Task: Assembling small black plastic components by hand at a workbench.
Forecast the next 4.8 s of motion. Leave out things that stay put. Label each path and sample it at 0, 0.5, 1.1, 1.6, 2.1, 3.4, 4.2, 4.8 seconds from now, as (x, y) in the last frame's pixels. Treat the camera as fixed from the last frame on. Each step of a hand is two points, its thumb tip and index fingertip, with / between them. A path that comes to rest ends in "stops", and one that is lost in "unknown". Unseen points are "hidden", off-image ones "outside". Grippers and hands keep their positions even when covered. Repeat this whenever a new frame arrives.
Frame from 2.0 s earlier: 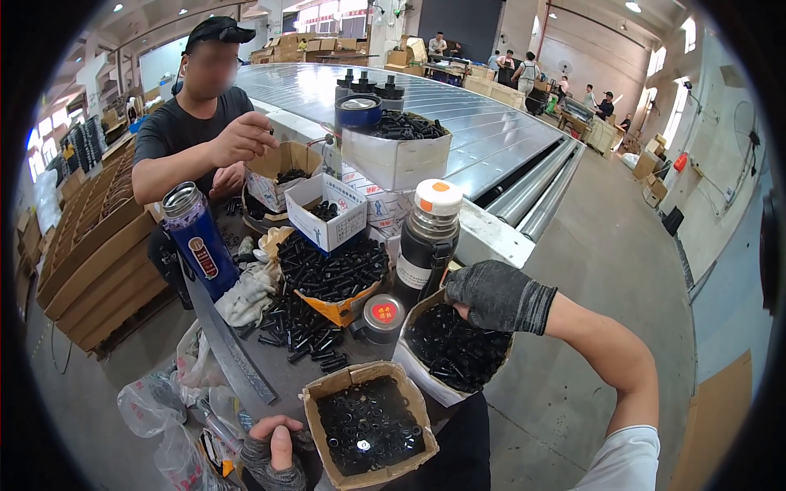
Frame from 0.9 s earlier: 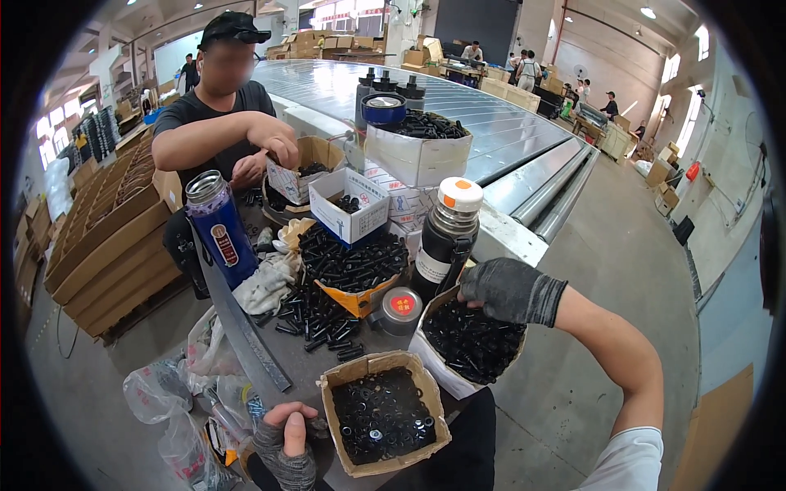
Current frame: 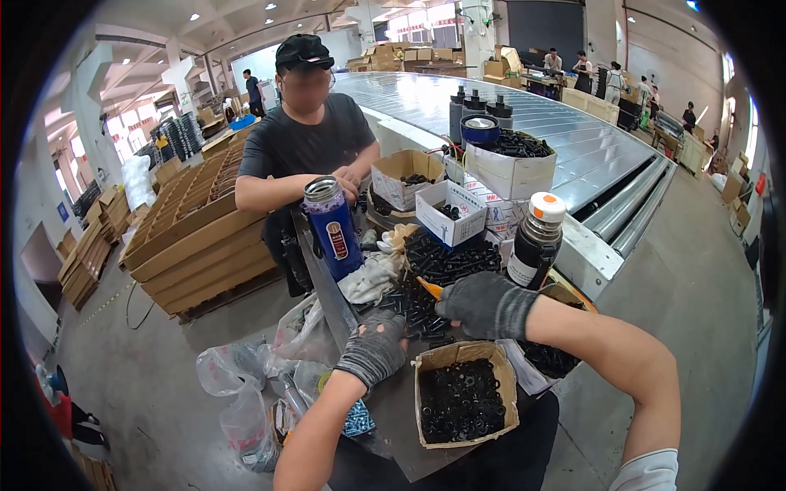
black bolt: hidden hidden hidden (385, 382) (391, 388) (417, 363) (411, 361) (386, 370)
left hand: (404, 340)/(399, 328) (390, 343)/(389, 332) (409, 365)/(405, 348) (378, 391)/(374, 378) (384, 397)/(378, 383) (406, 380)/(406, 367) (401, 372)/(404, 361) (373, 383)/(376, 371)
right hand: (458, 321)/(452, 313) (433, 326)/(429, 318) (421, 362)/(414, 345) (464, 407)/(459, 396) (465, 402)/(463, 392) (437, 351)/(436, 351) (436, 350)/(437, 352) (466, 385)/(457, 381)

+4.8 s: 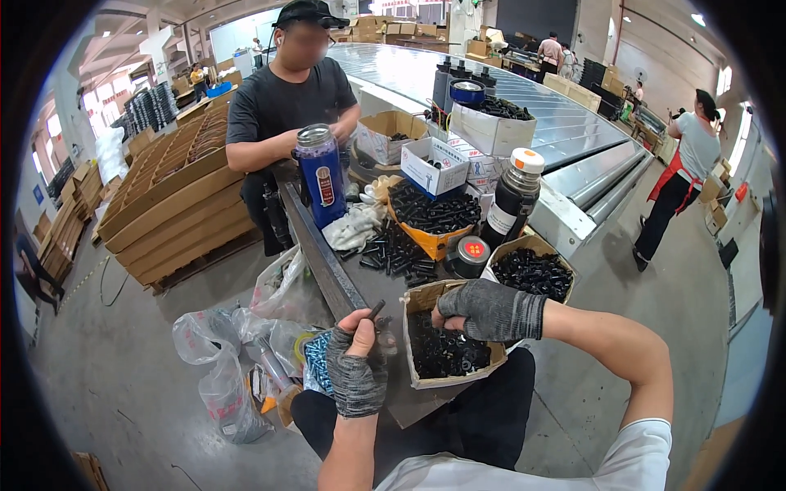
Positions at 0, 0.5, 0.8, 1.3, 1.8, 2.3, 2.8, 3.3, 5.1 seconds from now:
black bolt: (376, 309) (373, 313) (371, 314) (399, 315) (402, 307) (400, 306) (409, 278) (455, 274) hidden
left hand: (364, 322)/(365, 311) (360, 327)/(360, 318) (359, 327)/(360, 318) (390, 326)/(392, 314) (395, 319)/(395, 308) (396, 314)/(392, 303) (406, 292)/(400, 277) (438, 289)/(428, 265) (390, 281)/(386, 271)
right hand: (453, 327)/(444, 323) (452, 340)/(445, 333) (448, 345)/(448, 334) (430, 308)/(427, 299) (415, 295)/(408, 292) (414, 296)/(403, 287) (426, 277)/(419, 258) (488, 266)/(480, 256) (568, 291)/(566, 278)

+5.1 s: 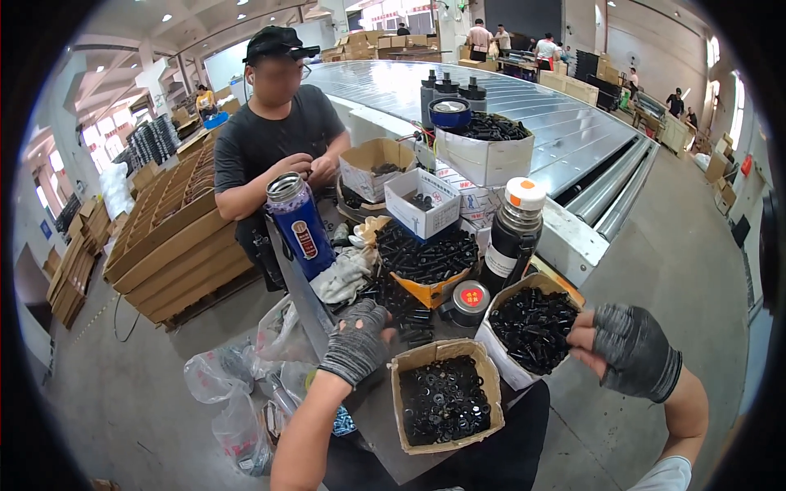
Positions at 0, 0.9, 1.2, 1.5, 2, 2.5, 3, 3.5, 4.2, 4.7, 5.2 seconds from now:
black bolt: hidden hidden hidden (364, 357) (389, 396) (394, 400) (390, 403) (415, 384) (407, 371) (402, 366) (386, 373)
left hand: (388, 331)/(383, 321) (392, 338)/(388, 326) (382, 332)/(381, 322) (364, 366)/(363, 354) (396, 408)/(393, 389) (394, 408)/(388, 394) (391, 410)/(387, 395) (413, 396)/(407, 379) (400, 382)/(401, 367) (401, 381)/(400, 365) (382, 384)/(384, 369)
right hand: (578, 349)/(575, 337) (511, 397)/(484, 382) (467, 405)/(449, 397) (461, 413)/(454, 400) (454, 389)/(447, 382) (459, 406)/(442, 397) (457, 398)/(451, 390) (455, 396)/(449, 389) (436, 369)/(432, 359) (429, 368)/(426, 357) (446, 385)/(441, 377)

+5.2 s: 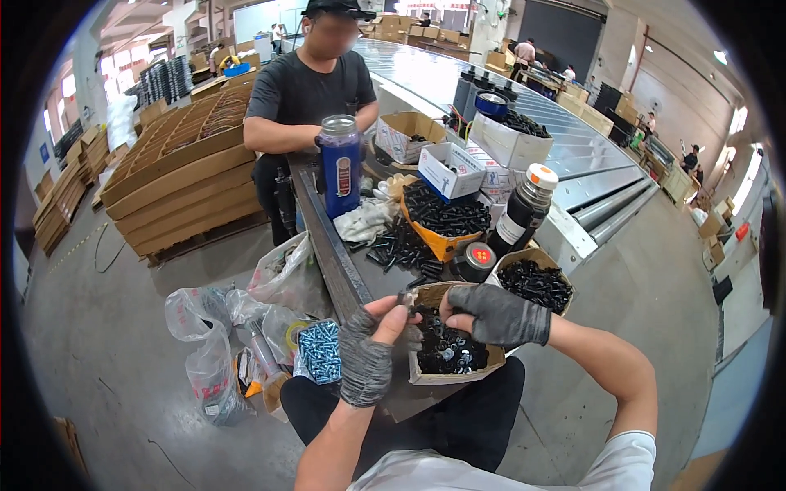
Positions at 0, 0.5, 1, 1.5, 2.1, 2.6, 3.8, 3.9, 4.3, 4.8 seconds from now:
black bolt: (404, 302) (388, 305) (389, 307) (402, 304) (417, 303) (418, 301) hidden hidden hidden hidden
left hand: (400, 310)/(400, 300) (387, 317)/(384, 305) (389, 318)/(385, 307) (398, 315)/(396, 304) (416, 318)/(413, 309) (418, 316)/(415, 308) (410, 309)/(399, 292) (415, 309)/(404, 292) (429, 311)/(420, 292) (370, 312)/(371, 300)
right hand: (452, 324)/(448, 317) (458, 336)/(444, 332) (462, 341)/(453, 334) (458, 323)/(451, 311) (427, 292)/(417, 288) (430, 294)/(421, 287) (424, 301)/(418, 285) (426, 304)/(420, 291) (442, 299)/(437, 286) (540, 261)/(534, 254)

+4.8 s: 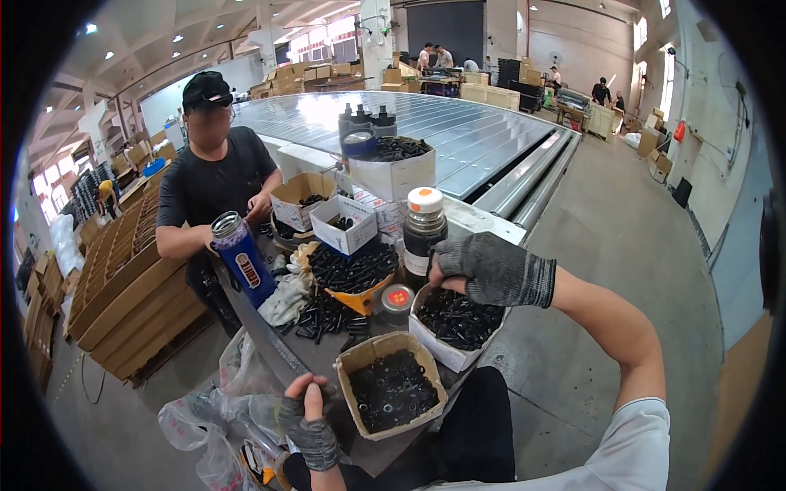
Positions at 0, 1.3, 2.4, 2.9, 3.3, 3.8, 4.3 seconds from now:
left hand: (309, 388)/(307, 376) (332, 353)/(333, 341) (342, 343)/(340, 333) (337, 364)/(334, 347) (332, 350)/(331, 341) (337, 376)/(340, 362) (350, 393)/(342, 378)
right hand: (448, 288)/(439, 284) (452, 306)/(440, 300) (395, 382)/(389, 371) (393, 388)/(385, 377) (399, 404)/(377, 382) (397, 392)/(384, 388) (379, 376)/(374, 376)

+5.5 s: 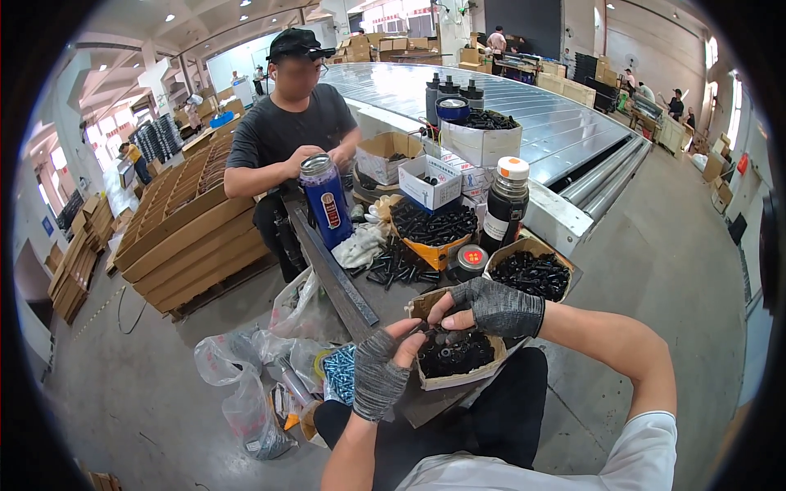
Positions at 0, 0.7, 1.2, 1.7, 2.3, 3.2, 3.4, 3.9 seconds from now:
black bolt: (420, 328) (420, 322) (419, 321) (393, 323) (403, 323) (406, 319) (406, 318) (428, 322)
left hand: (420, 337)/(414, 323) (416, 334)/(410, 319) (416, 332)/(408, 317) (395, 331)/(392, 321) (404, 333)/(399, 321) (402, 328)/(398, 316) (404, 327)/(402, 316) (415, 332)/(412, 322)
right hand: (448, 327)/(433, 321) (441, 314)/(434, 311) (439, 315)/(431, 308) (439, 346)/(432, 332) (430, 318)/(429, 320) (433, 327)/(426, 314) (437, 320)/(431, 309) (449, 317)/(444, 306)

